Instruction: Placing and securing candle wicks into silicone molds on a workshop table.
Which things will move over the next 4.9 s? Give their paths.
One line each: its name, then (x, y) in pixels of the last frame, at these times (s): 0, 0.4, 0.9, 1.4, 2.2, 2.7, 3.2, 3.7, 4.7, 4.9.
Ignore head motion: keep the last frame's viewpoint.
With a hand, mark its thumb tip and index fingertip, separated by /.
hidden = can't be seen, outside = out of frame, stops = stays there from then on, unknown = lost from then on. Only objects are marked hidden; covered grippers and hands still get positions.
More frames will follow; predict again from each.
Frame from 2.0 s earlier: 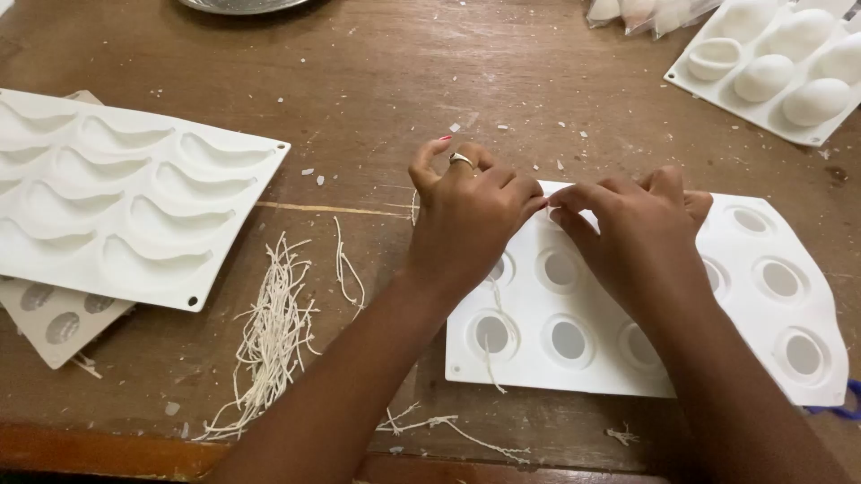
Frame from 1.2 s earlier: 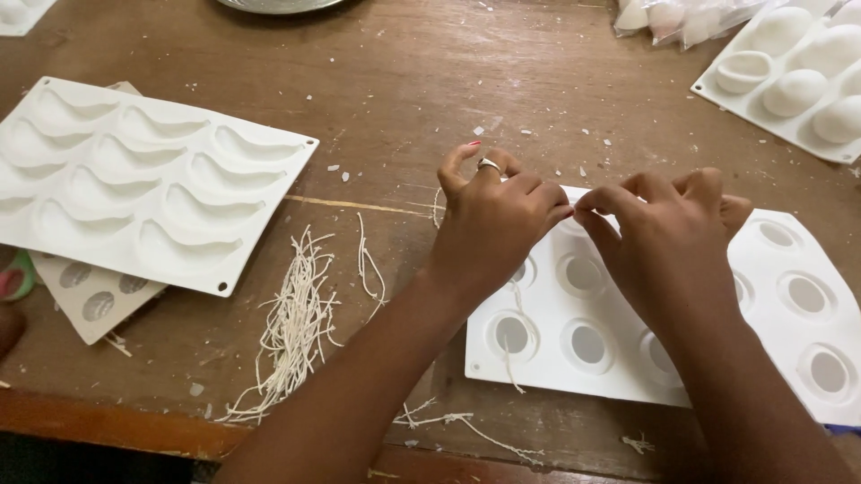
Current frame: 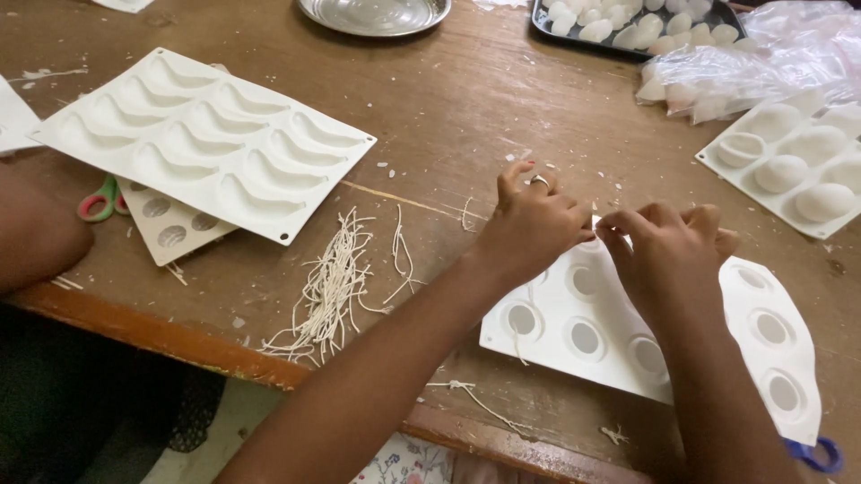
right hand: (601, 239)/(611, 229) (599, 246)/(609, 233) (609, 239)/(618, 232) (597, 247)/(599, 237) stops

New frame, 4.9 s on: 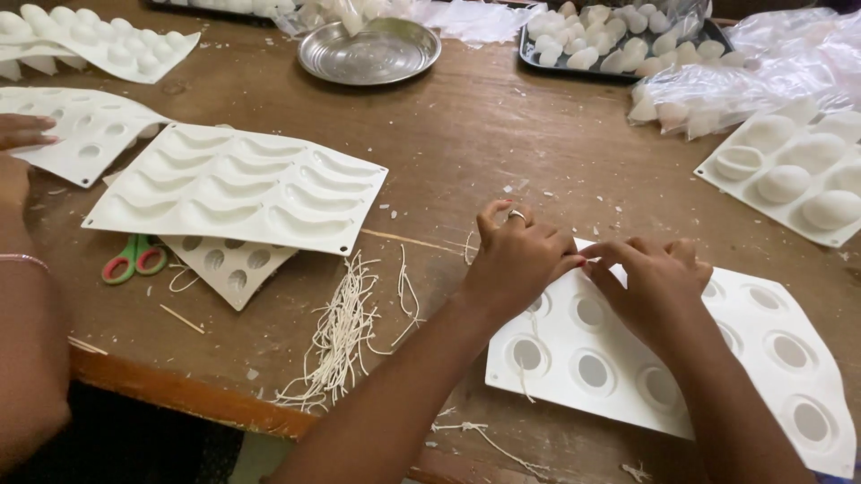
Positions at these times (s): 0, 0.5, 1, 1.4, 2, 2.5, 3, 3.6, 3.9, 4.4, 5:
left hand: (582, 265)/(564, 251) (583, 263)/(565, 249) (575, 255)/(559, 243) (576, 254)/(558, 244) (574, 267)/(560, 249) (573, 266)/(563, 252) (506, 194)/(500, 187) (463, 243)/(456, 247) (470, 250)/(472, 252) (478, 310)/(459, 304) (468, 243)/(453, 254)
right hand: (585, 274)/(591, 262) (581, 275)/(589, 261) (601, 266)/(609, 259) (594, 271)/(599, 263) (586, 276)/(592, 263) (584, 273)/(591, 263) (621, 232)/(629, 238) (633, 239)/(639, 243) (629, 238)/(638, 243) (619, 242)/(631, 248) (594, 252)/(604, 250)

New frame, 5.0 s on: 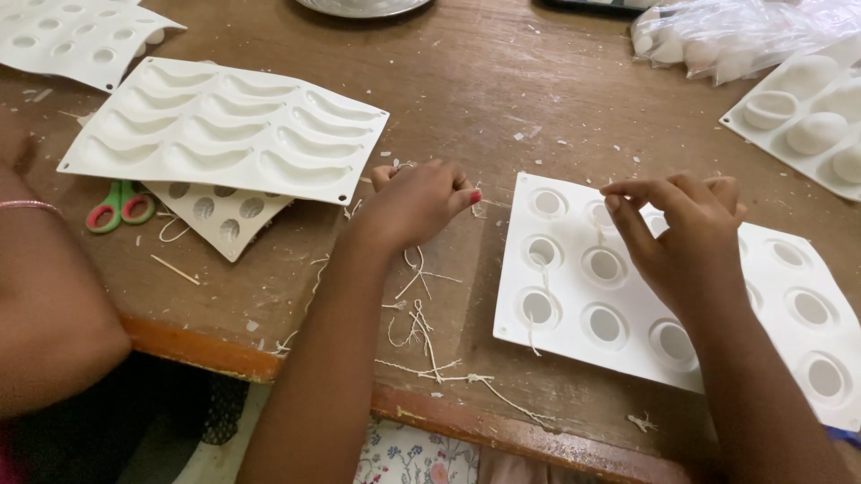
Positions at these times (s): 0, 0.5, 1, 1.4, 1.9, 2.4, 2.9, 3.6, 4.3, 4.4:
white cotton wick: (517, 406) (517, 406) (517, 406) (517, 406) (517, 406) (500, 400) (473, 372) (591, 247) (619, 222) (622, 224)
knotted white wick: (471, 378) (471, 378) (471, 378) (471, 378) (471, 378) (469, 375) (449, 368) (583, 232) (620, 193) (627, 191)
left hand: (474, 196)/(457, 208) (438, 202)/(422, 224) (421, 188)/(413, 188) (454, 224)/(438, 227) (476, 393)/(467, 373) (467, 382)/(461, 367) (450, 358)/(438, 344) (583, 221)/(575, 210) (610, 182)/(617, 164) (617, 178)/(630, 173)
right hand: (609, 207)/(619, 205) (598, 213)/(606, 205) (598, 213)/(606, 205) (595, 215)/(600, 209) (593, 213)/(598, 207) (594, 213)/(599, 207) (594, 218)/(598, 209) (609, 221)/(590, 214) (620, 206)/(613, 197) (623, 207)/(614, 200)

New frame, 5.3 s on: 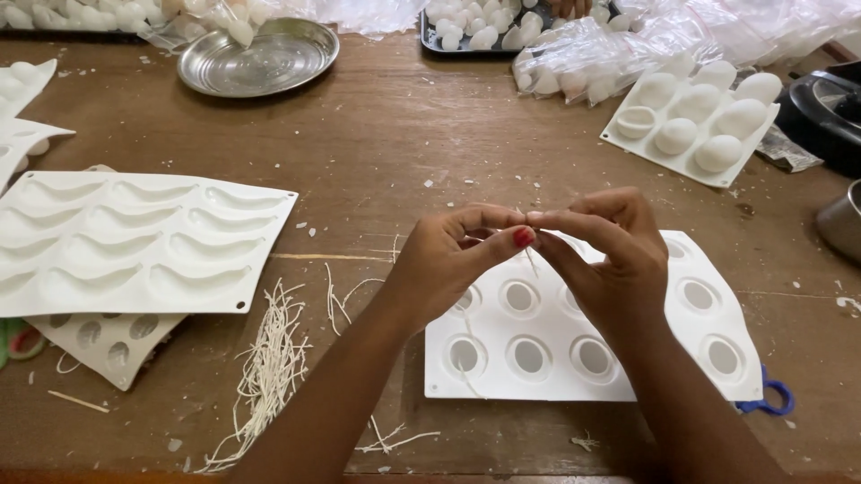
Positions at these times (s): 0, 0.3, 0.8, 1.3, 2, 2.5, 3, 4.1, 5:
white cotton wick: (530, 255) (519, 253) (540, 220) (537, 227) (546, 228) (543, 237) (538, 191) (590, 241) (560, 253)
knotted white wick: (527, 235) (516, 219) (532, 237) (551, 216) (545, 227) (545, 225) (501, 201) (451, 219) (380, 295)
left hand: (519, 235)/(524, 229) (512, 232)/(523, 232) (504, 215)/(515, 219) (546, 260)/(539, 221) (534, 239)/(528, 217) (537, 237)/(532, 219) (471, 187)/(479, 183) (438, 194)/(442, 210) (376, 290)/(373, 281)
right hand: (530, 242)/(539, 219) (528, 248)/(537, 223) (575, 217)/(573, 207) (566, 215)/(566, 203) (561, 223)/(544, 223) (563, 217)/(548, 219) (595, 193)/(586, 201) (609, 212)/(593, 213) (565, 235)/(558, 238)

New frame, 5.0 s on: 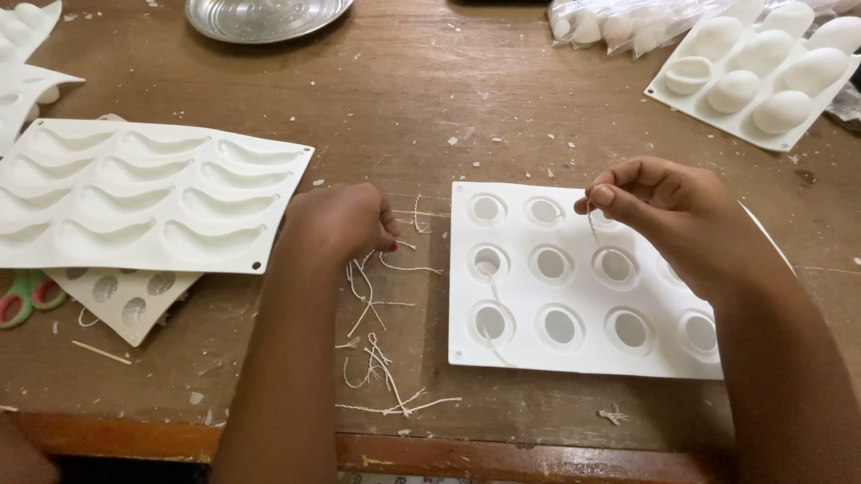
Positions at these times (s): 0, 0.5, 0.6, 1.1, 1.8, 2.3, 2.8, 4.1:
white cotton wick: (591, 219) (564, 229) (561, 224) (548, 220) (551, 230) (545, 228) (541, 233) (546, 243)
left hand: (393, 257)/(389, 248) (566, 231)/(555, 206) (561, 228)/(543, 211) (538, 216)/(534, 211) (545, 229)/(533, 220) (543, 238)/(534, 231) (539, 235)/(533, 227) (542, 252)/(534, 239)
right hand: (598, 198)/(589, 203) (574, 202)/(567, 206) (570, 204)/(562, 205) (570, 239)/(559, 218) (564, 242)/(561, 233) (550, 266)/(548, 249) (542, 261)/(542, 249) (554, 260)/(550, 242)

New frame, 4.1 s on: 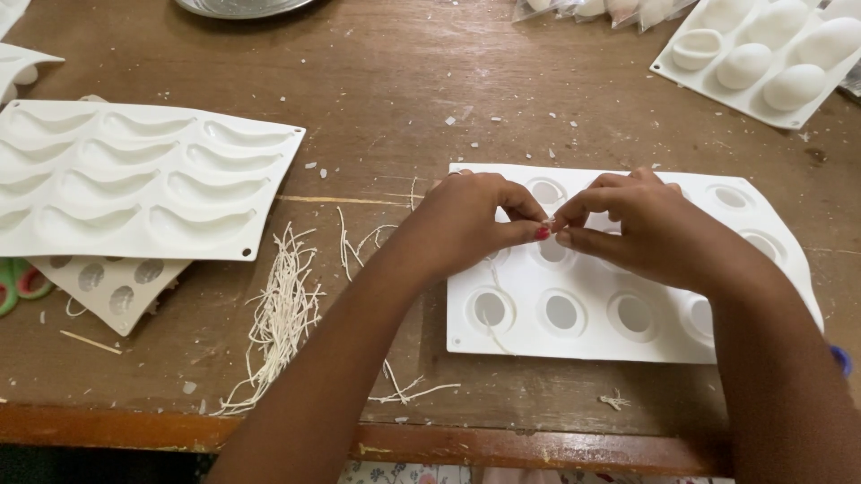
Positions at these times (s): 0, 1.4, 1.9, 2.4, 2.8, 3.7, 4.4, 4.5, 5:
white cotton wick: (550, 231) (543, 251) (545, 262) (546, 280) stops
left hand: (547, 240)/(538, 227) (536, 256)/(535, 247) (530, 270)/(539, 252) (531, 283)/(542, 266) (518, 267)/(527, 252) (396, 249)/(394, 245) (388, 225)/(382, 232) (371, 211)/(365, 222) (356, 235)/(326, 231)
right hand: (558, 249)/(555, 230) (554, 263)/(549, 242) (557, 256)/(551, 239) (555, 269)/(549, 251) (549, 267)/(548, 250) (557, 246)/(558, 233) (554, 248)/(555, 236) stops

